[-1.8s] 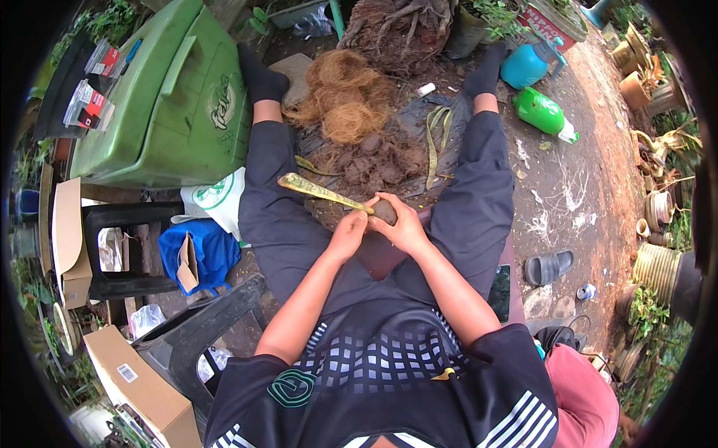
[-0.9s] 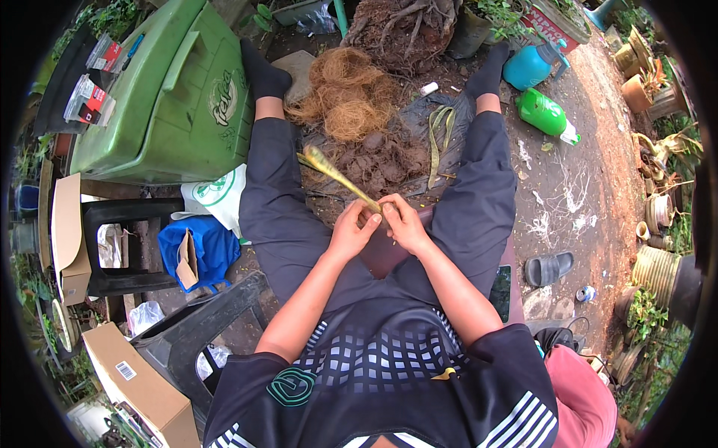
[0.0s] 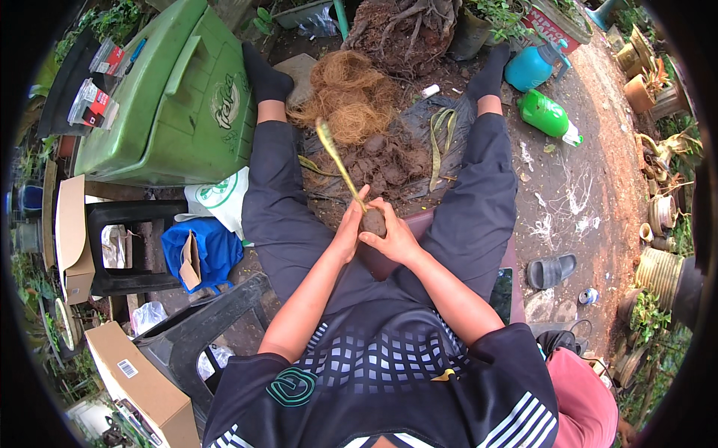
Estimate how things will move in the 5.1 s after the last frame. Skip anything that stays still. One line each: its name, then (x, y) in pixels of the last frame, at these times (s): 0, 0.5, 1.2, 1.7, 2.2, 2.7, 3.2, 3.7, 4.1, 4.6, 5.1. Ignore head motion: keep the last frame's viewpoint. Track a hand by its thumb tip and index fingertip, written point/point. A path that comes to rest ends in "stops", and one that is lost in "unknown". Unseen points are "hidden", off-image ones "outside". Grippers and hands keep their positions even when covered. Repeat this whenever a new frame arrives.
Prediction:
snake plant cutting with soil ball: (372, 222) (351, 222) (354, 212) (352, 213) (345, 221) (353, 221) (358, 220) (363, 221) (364, 223) (365, 219) (356, 221)
left hand: (356, 199)/(372, 191) (344, 202)/(351, 208) (341, 193)/(354, 194) (327, 194)/(350, 196) (312, 199)/(348, 209) (332, 200)/(356, 210) (359, 198)/(361, 191) (366, 204)/(367, 205) (363, 209)/(359, 208) (360, 201)/(363, 203) (353, 198)/(356, 205)
right hand: (361, 236)/(372, 202) (379, 213)/(384, 193) (369, 192)/(362, 173) (381, 192)/(373, 167) (385, 185)/(382, 161) (371, 191)/(363, 171) (380, 178)/(385, 163) (374, 208)/(374, 190) (371, 207)/(371, 198) (373, 210)/(374, 200) (431, 179)/(434, 170)

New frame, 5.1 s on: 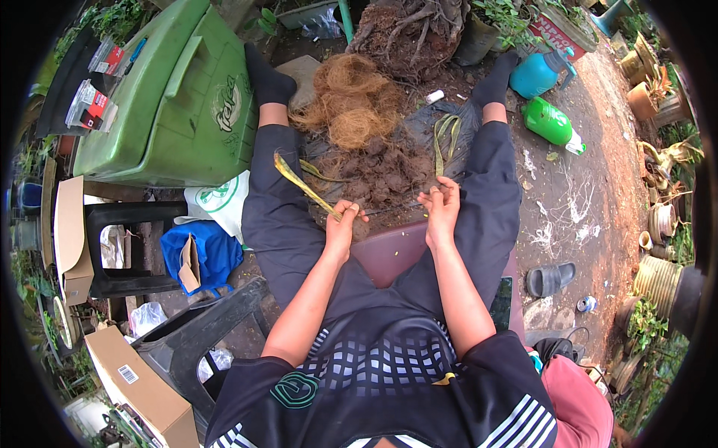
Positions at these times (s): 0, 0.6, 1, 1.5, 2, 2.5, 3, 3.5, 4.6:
snake plant cutting with soil ball: (358, 228) (369, 232) (362, 228) (369, 219) (359, 213) (354, 203) (362, 207) (364, 206) (366, 199)
left hand: (355, 205)/(358, 212) (367, 207)/(375, 216) (345, 198)/(367, 208) (365, 207)/(368, 204) (365, 203)/(367, 205) (372, 200)/(365, 196) (378, 207)/(368, 203) (372, 198)/(368, 199) (371, 197)/(370, 187)
right hand: (434, 187)/(438, 179) (374, 210)/(366, 206) (396, 195)/(392, 207) (388, 204)/(384, 195) (390, 199)/(391, 204) (398, 192)/(394, 199) (402, 189)/(397, 199) (385, 200)/(383, 200) (386, 200)/(387, 195)

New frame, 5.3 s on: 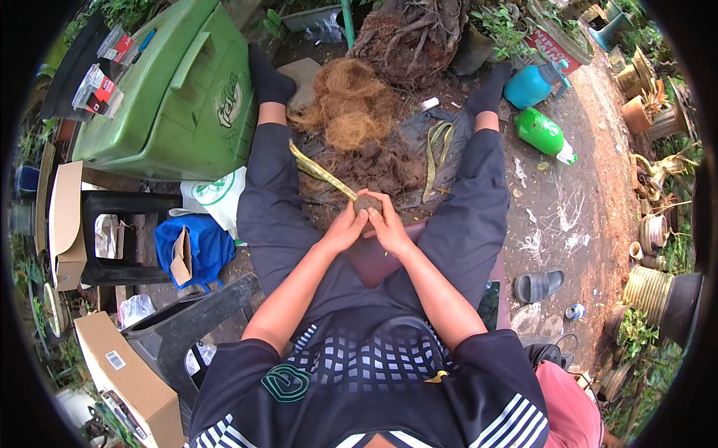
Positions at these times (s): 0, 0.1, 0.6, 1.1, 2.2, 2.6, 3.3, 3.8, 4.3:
snake plant cutting with soil ball: (366, 205) (368, 203) (366, 203) (363, 204) (362, 204) (364, 202) (376, 194) (368, 200) (363, 202)
left hand: (363, 207)/(363, 190) (371, 207)/(368, 190) (373, 207)/(369, 194) (372, 208)/(368, 197) (353, 191)/(364, 197) (355, 190)/(362, 188) (367, 201)/(369, 181) (374, 217)/(367, 180) (370, 222)/(362, 185)
right hand: (371, 208)/(373, 190) (375, 204)/(373, 192) (379, 198)/(368, 189) (376, 200)/(364, 193) (360, 211)/(362, 190) (366, 203)/(368, 185) (377, 195)/(375, 189) (381, 195)/(366, 195) (370, 203)/(368, 191)

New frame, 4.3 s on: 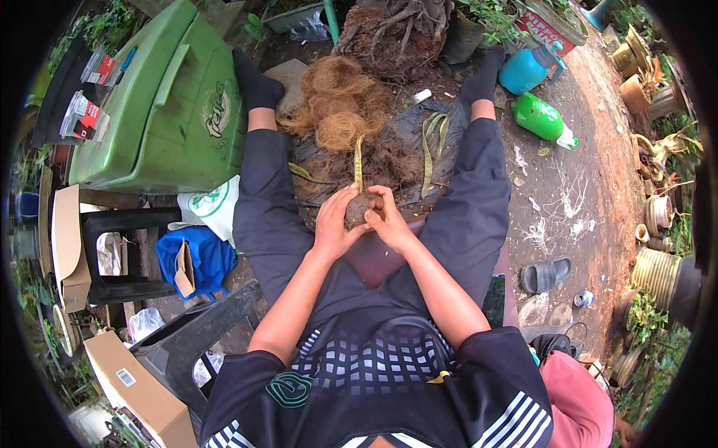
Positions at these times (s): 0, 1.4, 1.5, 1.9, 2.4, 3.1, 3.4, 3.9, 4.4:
snake plant cutting with soil ball: (359, 207) (362, 223) (366, 222) (372, 216) (341, 210) (334, 203) (341, 199) stops
left hand: (367, 227)/(356, 190) (362, 219)/(373, 207) (365, 215)/(375, 205) (365, 214)/(376, 192) (334, 188)/(352, 189) (323, 184)/(332, 188) (328, 186)/(335, 180) (335, 190)/(336, 177) (331, 190)/(336, 178)
right hand: (366, 208)/(363, 195) (364, 254)/(348, 196) (369, 249)/(347, 198) (361, 229)/(353, 202) (351, 228)/(338, 213) (381, 161)/(385, 143) (384, 164)/(382, 156) (395, 156)/(396, 147) (386, 164)/(385, 152)

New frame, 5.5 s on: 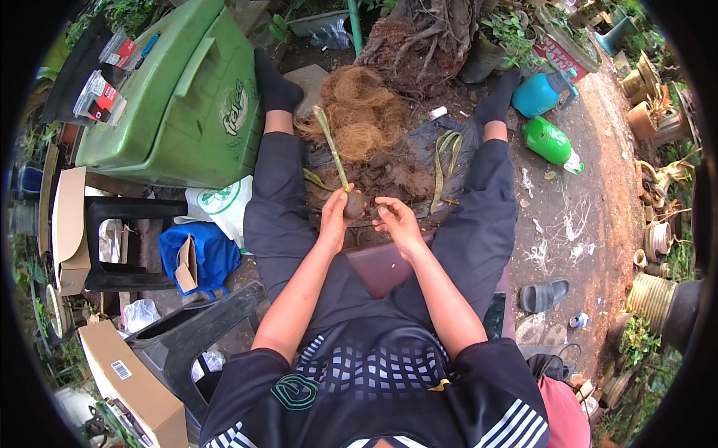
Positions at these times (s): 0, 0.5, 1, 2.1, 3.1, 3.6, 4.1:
snake plant cutting with soil ball: (355, 204) (362, 206) (368, 212) (369, 221) (382, 218) (376, 226) (381, 229)
left hand: (341, 192)/(353, 187) (349, 197)/(360, 190) (363, 210)/(369, 198) (369, 218)/(372, 211) (371, 218)/(376, 202) (367, 219)/(378, 213) (379, 232)/(376, 219)
right hand: (381, 210)/(376, 199) (378, 215)/(376, 202) (374, 222)/(380, 212) (372, 227)/(380, 209) (376, 226)/(380, 203) (372, 232)/(373, 212) (388, 226)/(377, 216)

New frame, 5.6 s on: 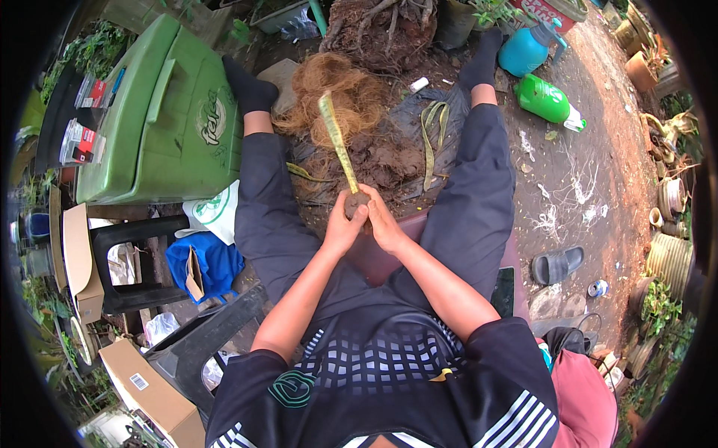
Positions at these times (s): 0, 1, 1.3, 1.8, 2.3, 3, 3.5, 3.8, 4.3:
snake plant cutting with soil ball: (357, 204) (373, 213) (377, 213) (373, 212) (359, 200) (355, 205) (351, 211) (351, 209) (368, 200)
left hand: (366, 206)/(355, 190) (368, 209)/(369, 198) (370, 211)/(370, 196) (376, 213)/(370, 195) (350, 197)/(352, 185) (347, 202)/(349, 195) (335, 201)/(345, 196) (335, 200)/(349, 194) (352, 199)/(361, 190)
right hand: (368, 199)/(358, 189) (375, 201)/(362, 202) (382, 197)/(370, 198) (378, 195)/(368, 201) (364, 202)/(360, 187) (361, 206)/(355, 193) (352, 217)/(346, 196) (354, 217)/(347, 195) (374, 193)/(366, 186)

